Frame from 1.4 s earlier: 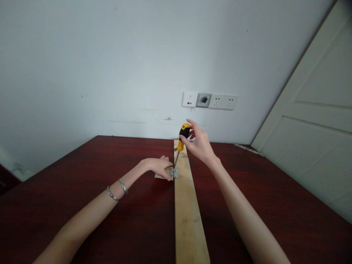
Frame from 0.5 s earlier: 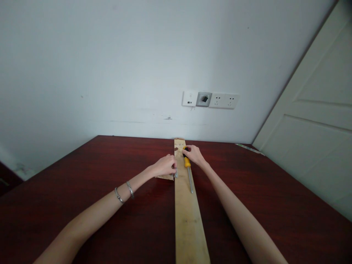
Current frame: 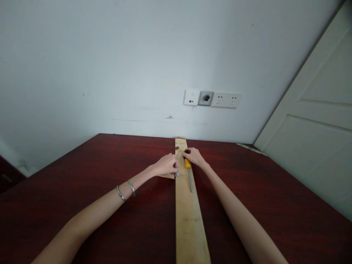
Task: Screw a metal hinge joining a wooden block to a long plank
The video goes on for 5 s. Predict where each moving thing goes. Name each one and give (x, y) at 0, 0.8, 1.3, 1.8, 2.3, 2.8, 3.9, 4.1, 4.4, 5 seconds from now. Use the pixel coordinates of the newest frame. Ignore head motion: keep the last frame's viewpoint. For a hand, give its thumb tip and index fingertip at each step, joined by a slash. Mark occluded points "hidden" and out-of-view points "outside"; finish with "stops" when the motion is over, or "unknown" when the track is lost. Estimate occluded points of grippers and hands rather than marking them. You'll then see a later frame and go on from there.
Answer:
yellow and black screwdriver: (188, 164) (188, 164) (188, 164) (188, 164) (188, 165) (188, 165) (188, 164) (188, 164) (188, 164) (191, 146)
silver screw: (177, 171) (177, 171) (177, 169) (177, 165) (137, 155) (106, 166) stops
left hand: (176, 170)/(175, 170) (176, 169)/(176, 169) (175, 168)/(176, 167) (175, 163)/(175, 163) (136, 153)/(137, 153) (108, 165)/(107, 164) (148, 164)/(153, 152) (162, 180)/(170, 159) (166, 183)/(172, 162) (169, 183)/(174, 165)
right hand: (183, 153)/(183, 155) (183, 153)/(183, 155) (183, 154)/(183, 155) (183, 154)/(183, 155) (183, 154)/(183, 154) (183, 154)/(183, 155) (183, 154)/(182, 153) (183, 154)/(182, 153) (183, 154)/(182, 151) (191, 135)/(193, 126)

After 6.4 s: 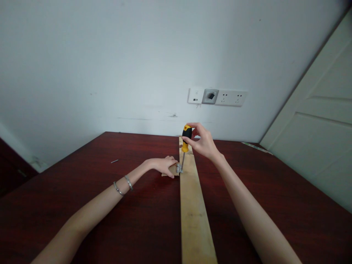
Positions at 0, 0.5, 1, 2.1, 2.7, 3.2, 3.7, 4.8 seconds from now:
right hand: (184, 138)/(186, 127) (183, 138)/(186, 127) (185, 137)/(187, 126) (183, 142)/(182, 129) (184, 141)/(180, 131) (184, 139)/(183, 132) (185, 140)/(180, 130) (182, 141)/(179, 129)

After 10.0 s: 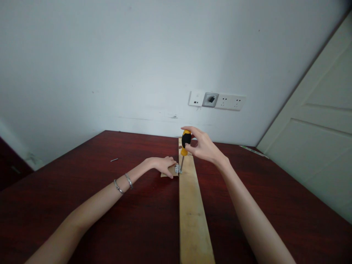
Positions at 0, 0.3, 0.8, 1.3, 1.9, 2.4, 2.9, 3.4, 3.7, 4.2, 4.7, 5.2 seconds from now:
yellow and black screwdriver: (184, 151) (186, 152) (185, 152) (190, 145) (193, 162) (192, 166) stops
silver screw: (180, 172) (181, 173) (180, 172) (180, 171) (180, 171) (180, 170) (181, 171) (181, 170) (181, 170) (182, 169) (170, 154) (116, 151)
left hand: (173, 180)/(177, 167) (174, 180)/(177, 166) (174, 180)/(177, 166) (174, 180)/(178, 167) (176, 172)/(178, 165) (180, 173)/(179, 172) (181, 172)/(179, 172) (181, 171)/(181, 171) (180, 172)/(181, 172) (179, 171)/(180, 171) (168, 154)/(167, 154) (113, 152)/(114, 152)
right hand: (186, 145)/(181, 130) (184, 143)/(182, 131) (183, 143)/(182, 130) (193, 133)/(195, 118) (187, 149)/(186, 146) (186, 154)/(186, 148) (186, 154)/(185, 148) stops

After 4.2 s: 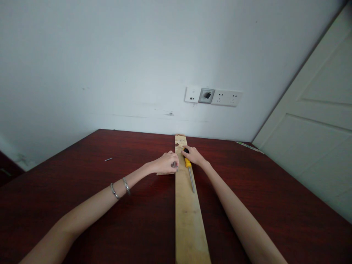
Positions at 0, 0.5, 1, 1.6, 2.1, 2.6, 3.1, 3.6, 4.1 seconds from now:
yellow and black screwdriver: (188, 163) (188, 164) (188, 164) (188, 164) (188, 163) (187, 164) (188, 163) (190, 147) (185, 139)
silver screw: (178, 167) (165, 152) (109, 151) (103, 158) stops
left hand: (176, 169)/(176, 169) (164, 152)/(163, 152) (107, 151)/(108, 151) (103, 158)/(103, 158) (118, 158)/(119, 153) (167, 183)/(172, 158) (169, 180)/(172, 162) (169, 181)/(171, 166) (170, 180)/(172, 166)
right hand: (182, 152)/(182, 147) (182, 152)/(182, 147) (182, 153)/(181, 148) (182, 153)/(182, 149) (182, 153)/(181, 149) (181, 153)/(181, 148) (182, 152)/(182, 150) (189, 131)/(189, 126) (186, 127)/(192, 115)

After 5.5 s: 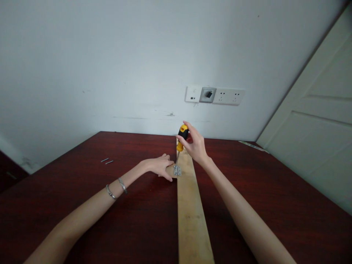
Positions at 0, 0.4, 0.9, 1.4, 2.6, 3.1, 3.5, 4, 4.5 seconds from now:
right hand: (178, 137)/(182, 121) (179, 136)/(184, 121) (176, 139)/(181, 124) (169, 140)/(179, 127) (175, 139)/(179, 131) (174, 142)/(177, 135) (173, 142)/(176, 130) (175, 138)/(178, 130) (175, 138)/(174, 128)

